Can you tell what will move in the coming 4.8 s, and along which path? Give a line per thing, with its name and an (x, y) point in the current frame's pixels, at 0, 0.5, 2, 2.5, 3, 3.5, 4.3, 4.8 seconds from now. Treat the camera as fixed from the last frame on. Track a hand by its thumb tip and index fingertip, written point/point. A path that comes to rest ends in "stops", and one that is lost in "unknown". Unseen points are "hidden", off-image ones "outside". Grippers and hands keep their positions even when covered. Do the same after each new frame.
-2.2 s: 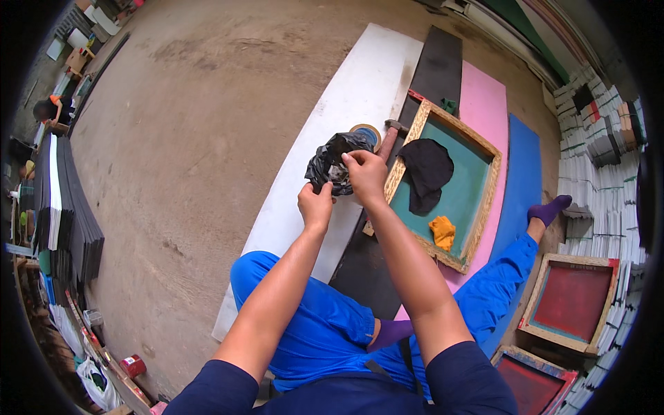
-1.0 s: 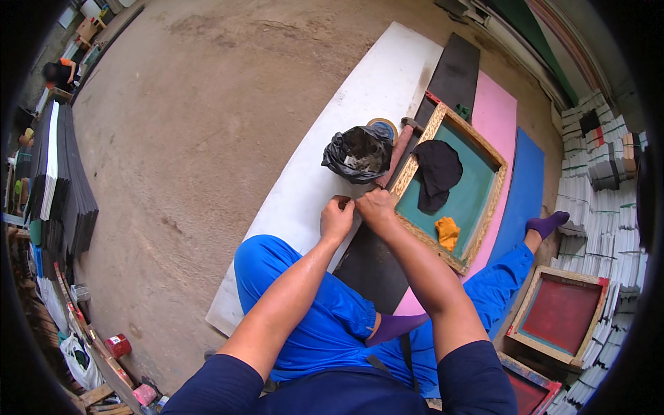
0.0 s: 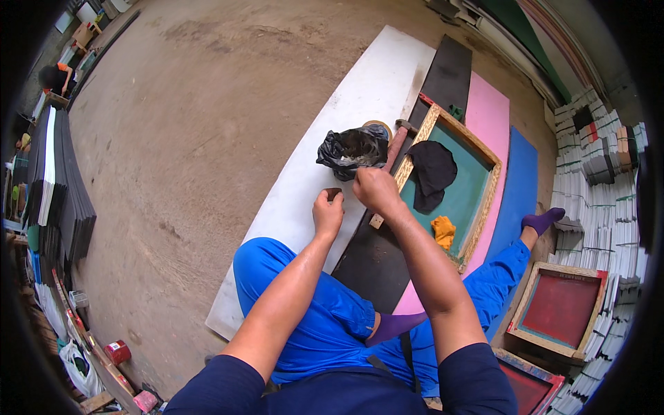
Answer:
left hand: (340, 194)/(339, 191) (348, 198)/(347, 196) (362, 276)/(372, 241) (362, 277)/(372, 242) (361, 270)/(367, 234) (362, 269)/(368, 234) (363, 259)/(366, 229) (364, 245)/(363, 228)
right hand: (360, 181)/(364, 181) (371, 161)/(367, 150) (373, 272)/(388, 248) (368, 278)/(375, 259) (370, 258)/(377, 246) (369, 253)/(372, 250) (368, 245)/(373, 245) (373, 244)/(376, 244)

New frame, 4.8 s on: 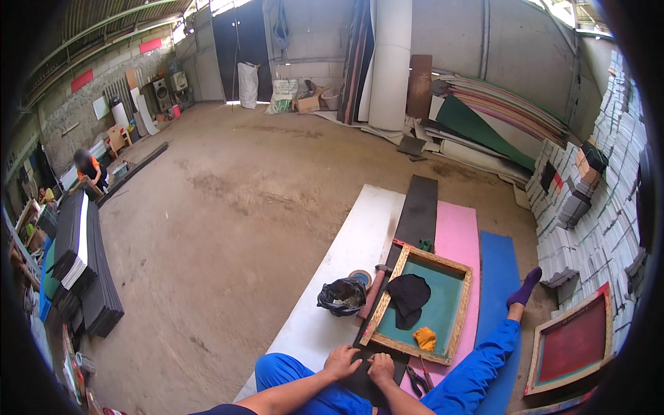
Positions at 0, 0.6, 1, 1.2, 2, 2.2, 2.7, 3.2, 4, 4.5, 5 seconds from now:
left hand: (359, 359)/(357, 348) (341, 324)/(336, 312) (342, 325)/(338, 321) (343, 335)/(339, 320) (362, 379)/(359, 355) (361, 379)/(361, 356) (361, 374)/(355, 351) (359, 372)/(353, 351) (350, 339)/(345, 321) (353, 347)/(349, 335) (367, 343)/(358, 332)
right hand: (369, 360)/(372, 359) (347, 298)/(349, 298) (343, 307)/(345, 305) (346, 316)/(343, 305) (364, 375)/(370, 361) (366, 374)/(371, 361) (368, 364)/(367, 356) (367, 362)/(366, 360) (359, 320)/(361, 319) (378, 313)/(384, 301) (419, 320)/(426, 320)

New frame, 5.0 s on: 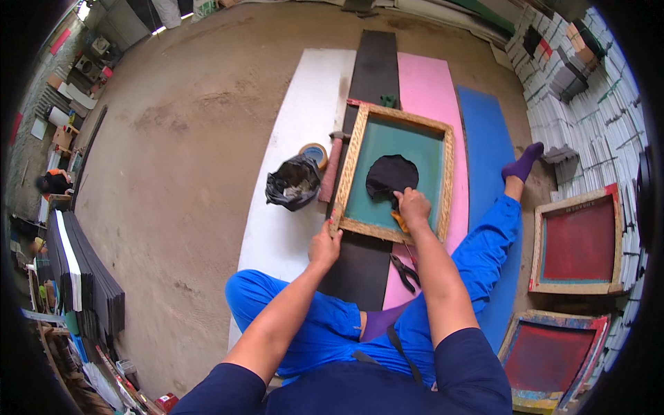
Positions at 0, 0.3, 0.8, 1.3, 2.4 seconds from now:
wooden frame with green screen: (394, 173) (402, 180) (400, 188) stops
black cloth: (391, 177) (401, 196) stops
red-handled screwdriver: (412, 258) (412, 257) (412, 254) (438, 235) hidden
left hand: (343, 231)/(331, 220) (347, 242)/(335, 229) (343, 249)/(332, 237) (346, 238)/(332, 228) (377, 268)/(367, 242)
right hand: (401, 194)/(409, 194) (412, 246)/(424, 245) (408, 258)/(414, 255) (429, 237)/(434, 233) (403, 274)/(403, 255)

